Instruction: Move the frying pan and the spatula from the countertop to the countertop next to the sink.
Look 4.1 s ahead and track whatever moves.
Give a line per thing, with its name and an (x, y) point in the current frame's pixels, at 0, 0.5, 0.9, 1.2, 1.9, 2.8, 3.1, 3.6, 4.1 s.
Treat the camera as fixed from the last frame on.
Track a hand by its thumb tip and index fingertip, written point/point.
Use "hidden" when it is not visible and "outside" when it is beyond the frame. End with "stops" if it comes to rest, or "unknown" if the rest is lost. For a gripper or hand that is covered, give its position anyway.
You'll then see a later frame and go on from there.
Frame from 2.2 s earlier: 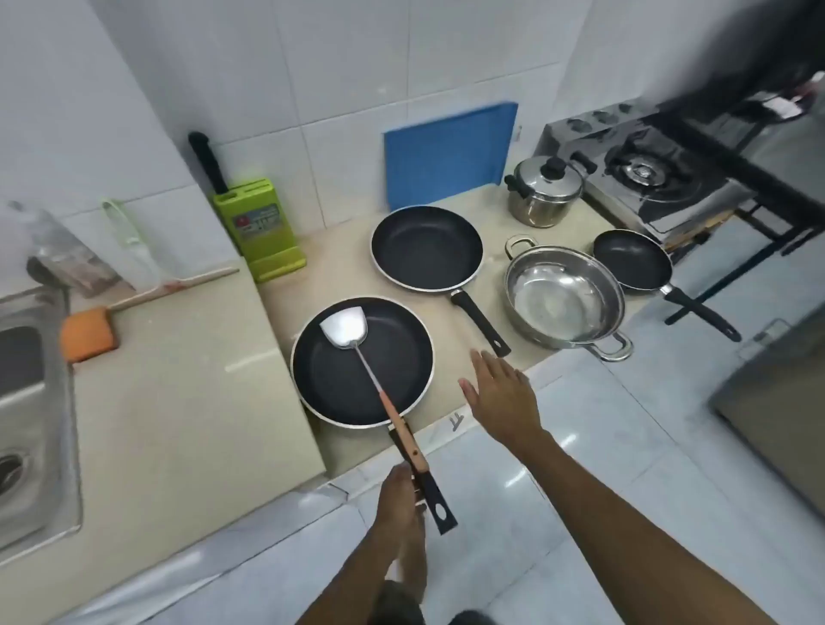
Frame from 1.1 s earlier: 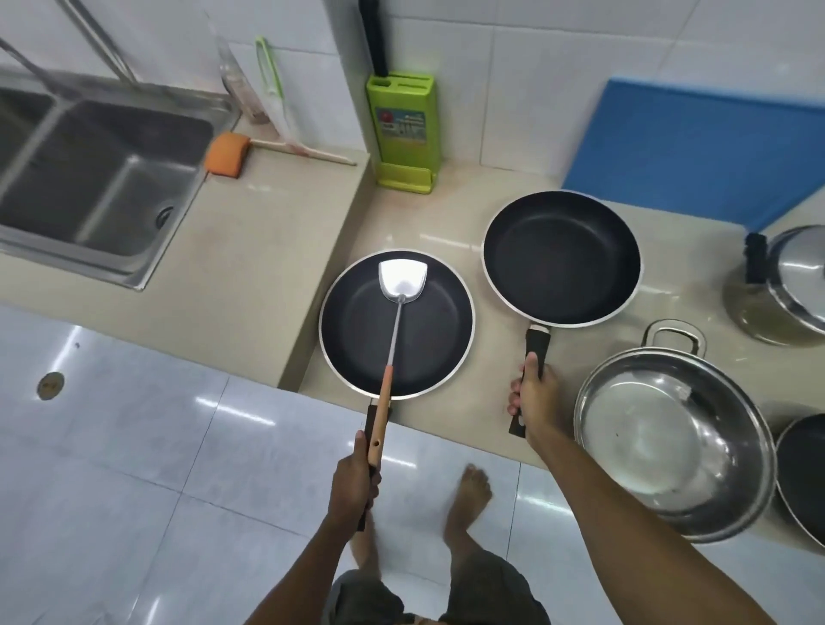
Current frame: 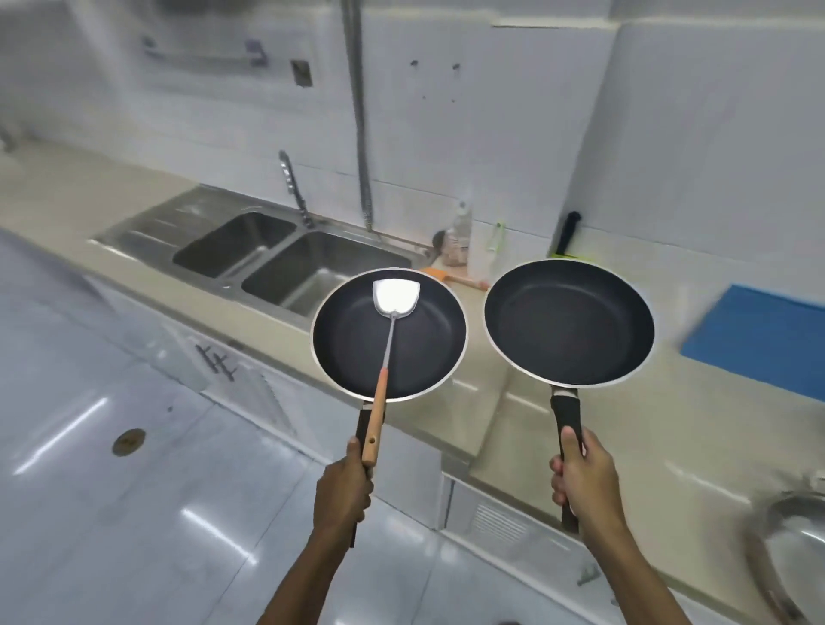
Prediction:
large black frying pan: (389, 335) (87, 307) outside outside outside (17, 131) (28, 132) (38, 132) (46, 132)
metal spatula with wooden handle: (385, 365) (93, 333) outside outside outside (13, 140) (23, 140) (33, 140) (42, 140)
large black frying pan: (569, 322) (325, 281) (204, 253) (160, 232) (147, 209) (173, 209) (183, 213) (198, 217) (204, 224)
left hand: (354, 439)/(371, 478) (114, 418)/(142, 445) outside/(19, 378) outside outside (20, 182)/(14, 195) (31, 182)/(23, 194) (40, 182)/(31, 195) (48, 183)/(38, 195)
right hand: (566, 431)/(552, 440) (312, 354)/(304, 362) (177, 293)/(170, 298) (114, 262)/(105, 264) (64, 218)/(62, 219) (61, 194)/(68, 195) (69, 194)/(76, 196) (80, 194)/(87, 196) (83, 192)/(90, 196)

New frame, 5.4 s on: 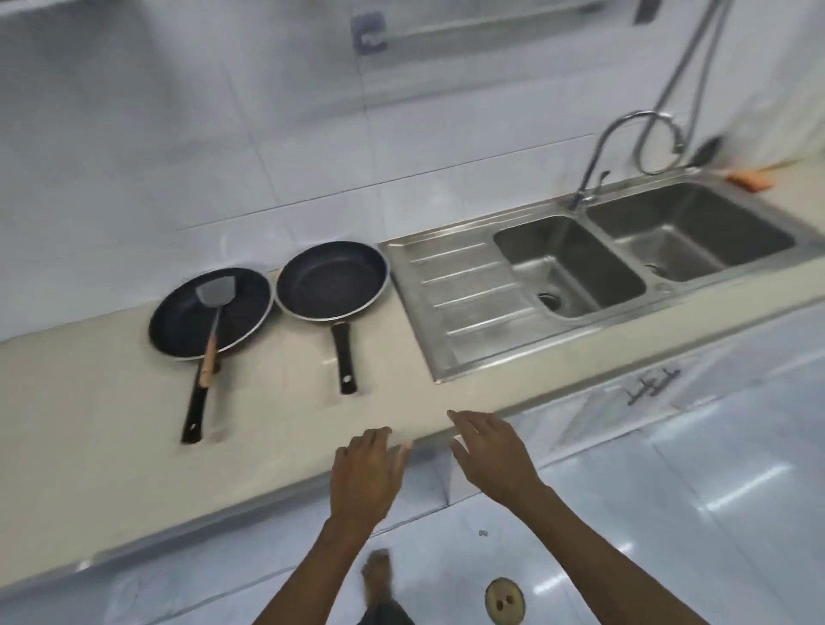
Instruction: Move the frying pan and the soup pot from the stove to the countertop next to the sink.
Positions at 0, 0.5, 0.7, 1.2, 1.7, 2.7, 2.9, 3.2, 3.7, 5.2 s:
left hand: (406, 449)/(391, 449) (766, 431)/(735, 395) outside outside outside outside outside outside outside outside
right hand: (455, 440)/(456, 418) (793, 439)/(802, 418) outside outside outside outside outside outside outside outside

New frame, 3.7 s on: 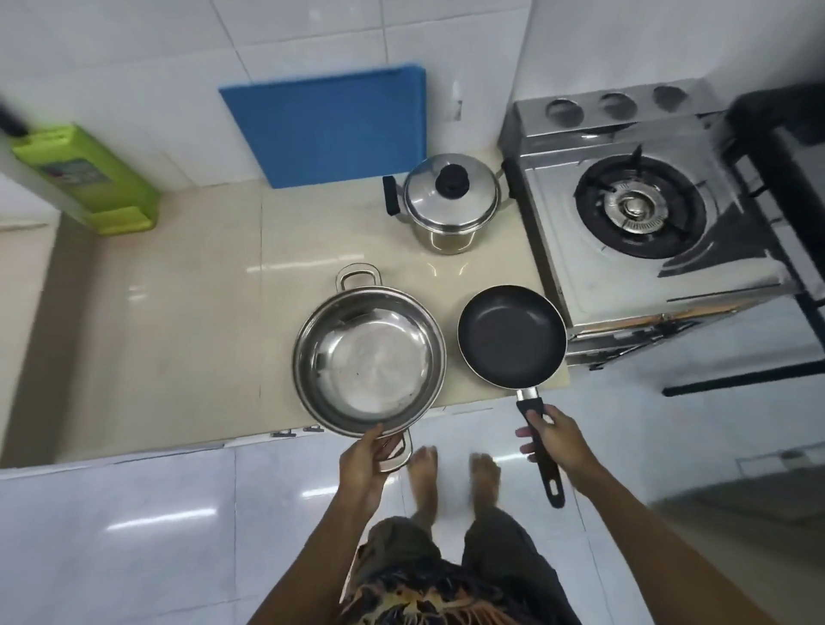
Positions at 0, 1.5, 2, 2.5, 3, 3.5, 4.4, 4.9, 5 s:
open steel two-handled pot: (369, 361) outside outside outside outside outside outside outside outside
small black frying pan: (512, 336) outside outside outside outside outside outside outside outside
left hand: (386, 432)/(394, 430) outside outside outside outside outside outside outside outside
right hand: (532, 415)/(526, 415) outside outside outside outside outside outside outside outside

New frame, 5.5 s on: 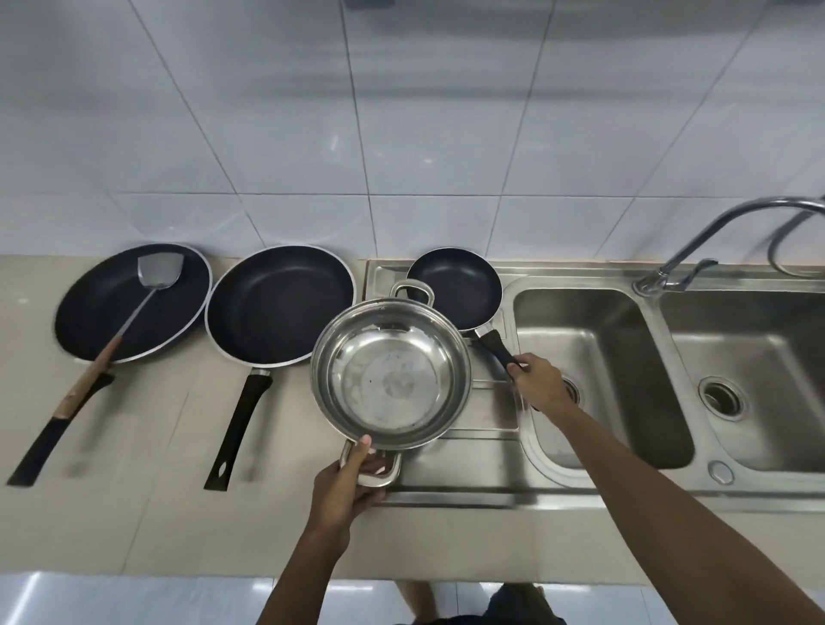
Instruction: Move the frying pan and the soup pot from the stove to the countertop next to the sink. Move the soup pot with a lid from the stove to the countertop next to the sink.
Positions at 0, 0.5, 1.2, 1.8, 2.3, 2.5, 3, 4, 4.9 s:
left hand: (372, 441)/(382, 459) (448, 525)/(461, 546) outside outside outside outside outside outside outside
right hand: (512, 366)/(512, 364) (580, 465)/(575, 442) outside outside outside outside outside outside outside

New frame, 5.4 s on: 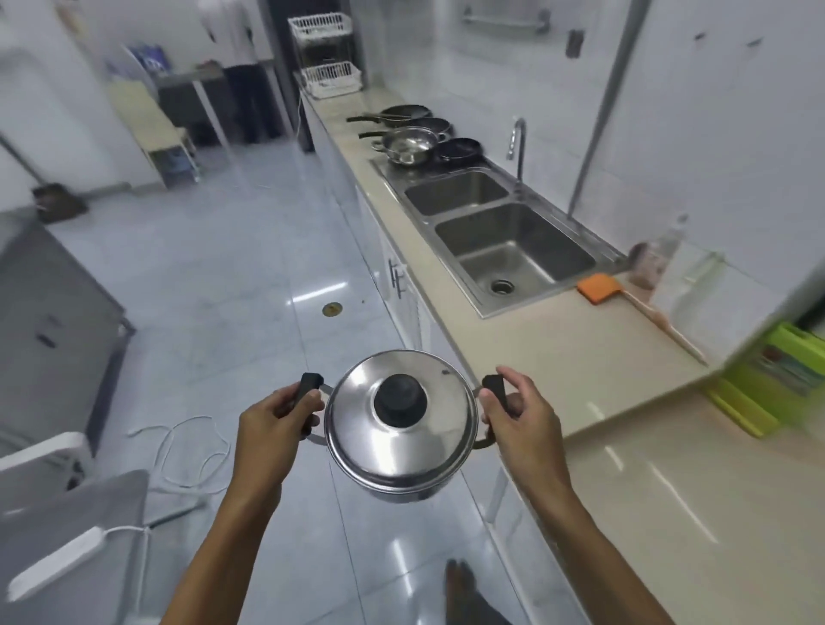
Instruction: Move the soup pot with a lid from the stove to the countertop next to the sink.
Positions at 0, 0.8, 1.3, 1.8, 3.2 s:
steel pot with lid: (401, 423) (336, 220) (318, 163) (321, 125) (369, 121)
left hand: (316, 392)/(319, 387) (299, 198)/(292, 195) (290, 143)/(285, 140) (300, 108)/(296, 108) (351, 109)/(352, 108)
right hand: (484, 393)/(492, 367) (361, 192)/(379, 182) (335, 143)/(350, 136) (335, 108)/(348, 106) (378, 110)/(391, 110)

